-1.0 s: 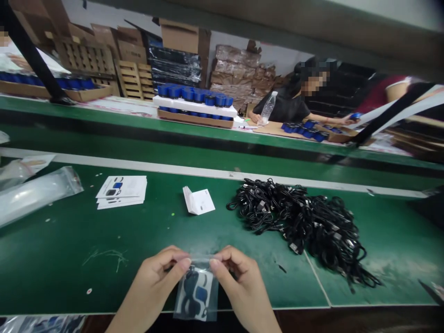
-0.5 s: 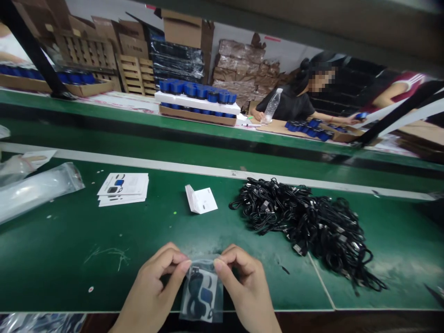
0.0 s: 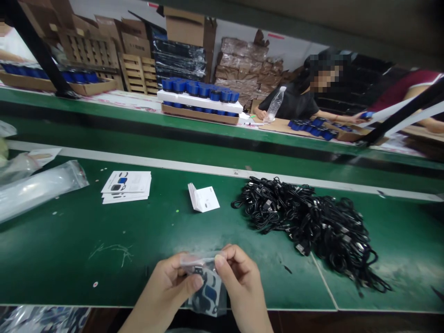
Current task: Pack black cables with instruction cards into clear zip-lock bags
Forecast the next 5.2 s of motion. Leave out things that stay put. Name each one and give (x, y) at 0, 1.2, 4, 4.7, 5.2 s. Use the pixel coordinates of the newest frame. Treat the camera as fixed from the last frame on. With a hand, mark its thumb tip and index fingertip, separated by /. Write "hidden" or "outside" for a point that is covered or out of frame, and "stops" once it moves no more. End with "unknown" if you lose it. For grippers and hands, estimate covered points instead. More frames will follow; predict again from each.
filled clear zip-lock bag: (205, 285) (192, 304) hidden hidden hidden
long clear plastic pack of bags: (40, 190) (40, 190) hidden outside outside
left hand: (206, 275)/(211, 270) (195, 269)/(196, 286) unknown
right hand: (218, 253)/(220, 271) (202, 269)/(201, 285) (119, 288)/(118, 306) (42, 198)/(53, 191) (56, 196)/(67, 189)

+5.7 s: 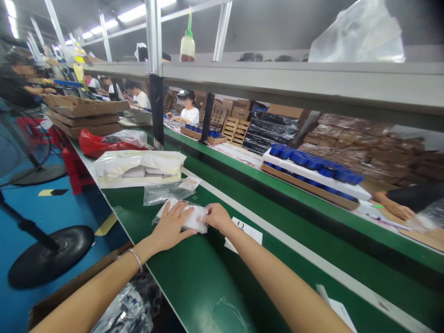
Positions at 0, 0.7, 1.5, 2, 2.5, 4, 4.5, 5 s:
long clear plastic pack of bags: (182, 216) (185, 215) (185, 216) (184, 215) (185, 214) (181, 204) stops
stack of clear zip-lock bags: hidden hidden hidden hidden (204, 211) outside outside outside
left hand: (195, 230)/(194, 210) (196, 229)/(194, 209) (195, 229)/(193, 209) (196, 229)/(192, 209) (193, 225)/(190, 207) outside/(264, 278) outside/(278, 297) outside

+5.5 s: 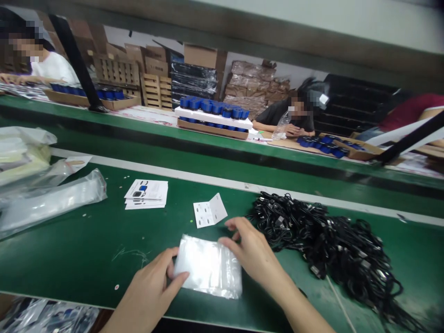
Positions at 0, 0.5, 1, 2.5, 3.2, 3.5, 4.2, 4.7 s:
stack of clear zip-lock bags: (209, 266) (208, 266) (210, 264) (212, 244) stops
single clear zip-lock bag: hidden hidden hidden (208, 256) (193, 269) (192, 277) (195, 275) (200, 280)
left hand: (184, 268)/(181, 259) (182, 263)/(179, 248) (196, 271)/(194, 249) (209, 267)/(208, 252) (181, 278)/(198, 279) (186, 321)/(194, 282) (196, 287)/(201, 294) (194, 289)/(194, 310)
right hand: (222, 239)/(222, 226) (234, 226)/(218, 216) (220, 295)/(221, 268) (219, 259)/(223, 255) (204, 278)/(204, 259) (197, 291)/(212, 268) (198, 291)/(193, 296) (207, 299)/(198, 303)

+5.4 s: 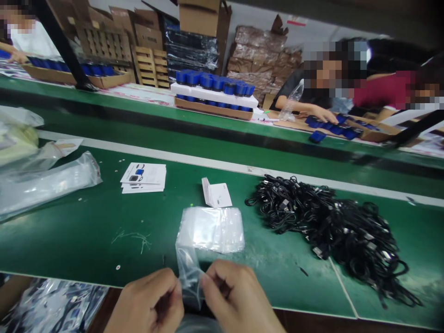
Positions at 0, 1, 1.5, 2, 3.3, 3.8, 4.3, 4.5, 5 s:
single clear zip-lock bag: (189, 275) (184, 232) (168, 216) (171, 222) (181, 250) (181, 246) stops
folded white instruction card: (217, 194) (221, 188) (187, 272) (204, 285) (180, 250) (178, 244) stops
left hand: (177, 282)/(169, 310) (184, 232)/(185, 251) (165, 231)/(174, 240) (171, 240)/(171, 258) unknown
right hand: (209, 270)/(209, 286) (228, 182)/(227, 190) (187, 269)/(197, 244) (211, 282)/(200, 279) (196, 288)/(182, 259) (209, 265)/(202, 253) (285, 206)/(275, 208) (287, 205)/(277, 207) (293, 205)/(283, 197)

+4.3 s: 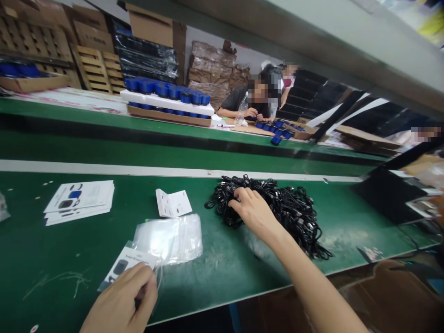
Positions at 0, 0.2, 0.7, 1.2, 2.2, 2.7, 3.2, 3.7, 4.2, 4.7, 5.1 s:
single clear zip-lock bag: (132, 268) (132, 266) (128, 270) (128, 273) (141, 275) (150, 275) (151, 303) (151, 285) (168, 302) (166, 298) (160, 305)
folded white instruction card: (128, 266) (129, 265) (124, 269) (124, 272) (136, 268) (146, 267) (145, 297) (147, 286) (168, 306) (166, 302) (159, 311)
coiled black cable: hidden hidden (240, 211) (190, 274) (152, 299) (149, 280) (145, 304) (153, 285) (172, 303) (171, 296) (161, 313)
left hand: (157, 279)/(147, 302) (155, 280)/(144, 306) (154, 274)/(142, 305) (156, 274)/(143, 305) (140, 315)/(147, 325) (147, 320)/outside (142, 301)/(148, 278) (136, 287)/(127, 278) (145, 291)/(151, 297) (143, 293)/(143, 306) (158, 274)/(160, 290)
right hand: (238, 204)/(231, 207) (239, 203)/(232, 206) (241, 202)/(234, 196) (188, 268)/(187, 298) (149, 317)/(143, 314) (171, 293)/(162, 298) (169, 299)/(161, 305) (179, 274)/(178, 286) (180, 275)/(177, 290) (186, 266)/(184, 281) (172, 271)/(170, 278)

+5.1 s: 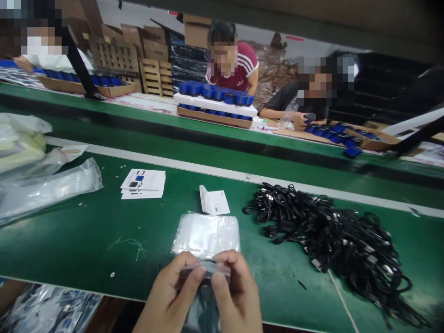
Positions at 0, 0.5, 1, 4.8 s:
left hand: (204, 265)/(202, 280) (195, 267)/(198, 281) (200, 275)/(199, 292) outside
right hand: (216, 267)/(212, 272) (212, 273)/(206, 288) (219, 273)/(215, 291) (214, 271)/(208, 255)

